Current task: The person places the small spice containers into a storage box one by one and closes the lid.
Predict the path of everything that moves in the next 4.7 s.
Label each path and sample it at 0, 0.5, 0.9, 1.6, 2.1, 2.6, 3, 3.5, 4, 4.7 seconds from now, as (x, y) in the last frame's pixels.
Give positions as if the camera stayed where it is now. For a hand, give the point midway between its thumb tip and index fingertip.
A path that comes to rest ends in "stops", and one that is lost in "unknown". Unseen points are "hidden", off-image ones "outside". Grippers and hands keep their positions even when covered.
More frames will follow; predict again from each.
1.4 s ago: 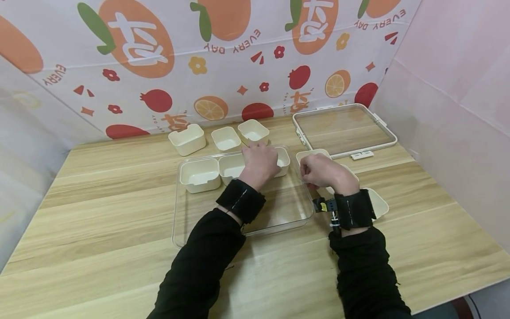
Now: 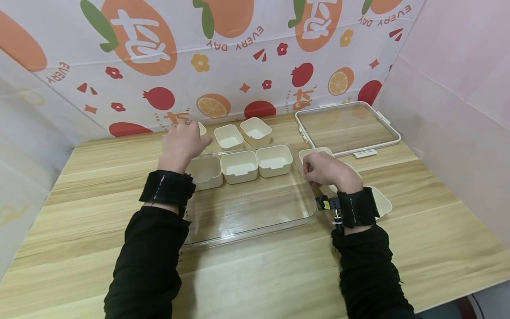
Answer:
small cream spice container: (199, 132) (199, 132) (193, 137) (189, 139) (180, 148) (179, 149) (168, 160) (167, 164) (165, 158) (166, 154)
left hand: (189, 133) (171, 136) (173, 142) (170, 150) (155, 148) (158, 140) (141, 143) (158, 148) (152, 163) (149, 160)

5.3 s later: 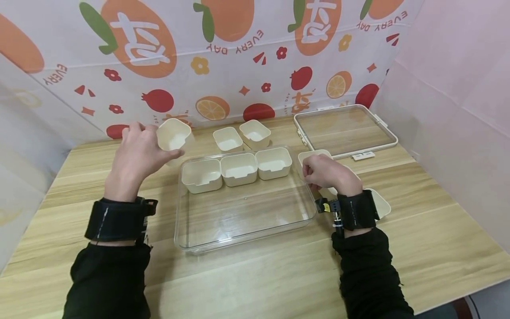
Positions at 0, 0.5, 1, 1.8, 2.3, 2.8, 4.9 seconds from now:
small cream spice container: (174, 137) (193, 153) (205, 183) (212, 205) (210, 205) (209, 204) (210, 199)
left hand: (154, 146) (175, 161) (187, 189) (190, 211) (186, 213) (186, 209) (193, 175)

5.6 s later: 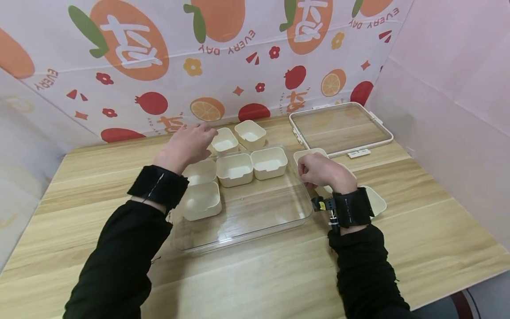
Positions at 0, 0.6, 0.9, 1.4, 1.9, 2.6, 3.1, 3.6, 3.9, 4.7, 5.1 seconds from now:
small cream spice container: (224, 142) (224, 142) (225, 142) (227, 143) (226, 144) (221, 146) (222, 145) (228, 123) (236, 134) (246, 166) (248, 181)
left hand: (198, 143) (203, 139) (205, 144) (211, 143) (210, 146) (205, 147) (204, 144) (211, 124) (216, 134) (224, 170) (226, 184)

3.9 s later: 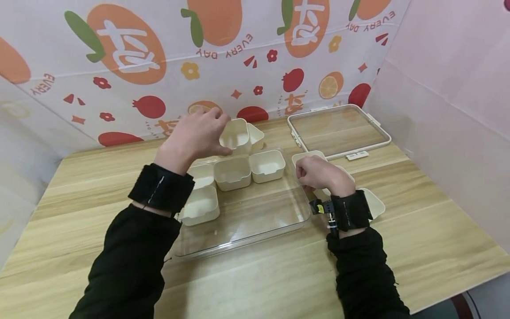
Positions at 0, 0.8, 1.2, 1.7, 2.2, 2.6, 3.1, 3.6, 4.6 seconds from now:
small cream spice container: (234, 137) (244, 170) (247, 184) (245, 194) (243, 196) stops
left hand: (214, 137) (222, 173) (224, 188) (224, 196) (221, 197) (220, 197) (219, 200) (219, 201) (228, 156)

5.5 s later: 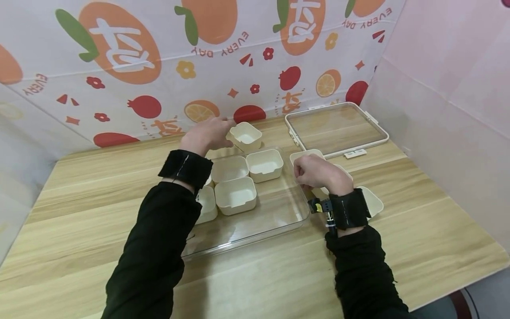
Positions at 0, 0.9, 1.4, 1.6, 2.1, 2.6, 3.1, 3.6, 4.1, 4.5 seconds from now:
small cream spice container: (246, 136) (252, 140) (252, 141) (250, 141) (245, 140) (240, 143) (243, 132) (252, 126) (261, 132) (266, 141)
left hand: (220, 135) (237, 132) (239, 137) (236, 136) (226, 133) (215, 141) (219, 134) (227, 129) (235, 136) (240, 146)

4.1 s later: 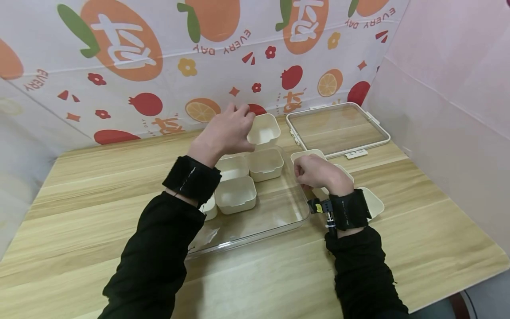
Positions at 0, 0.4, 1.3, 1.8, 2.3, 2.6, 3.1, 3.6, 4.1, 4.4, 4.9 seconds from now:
small cream spice container: (262, 131) (268, 140) (274, 159) (277, 170) (277, 180) (277, 183) stops
left hand: (236, 134) (241, 144) (248, 163) (251, 174) (253, 181) (250, 185) (248, 189) (252, 183) (212, 160) (182, 165) (154, 175)

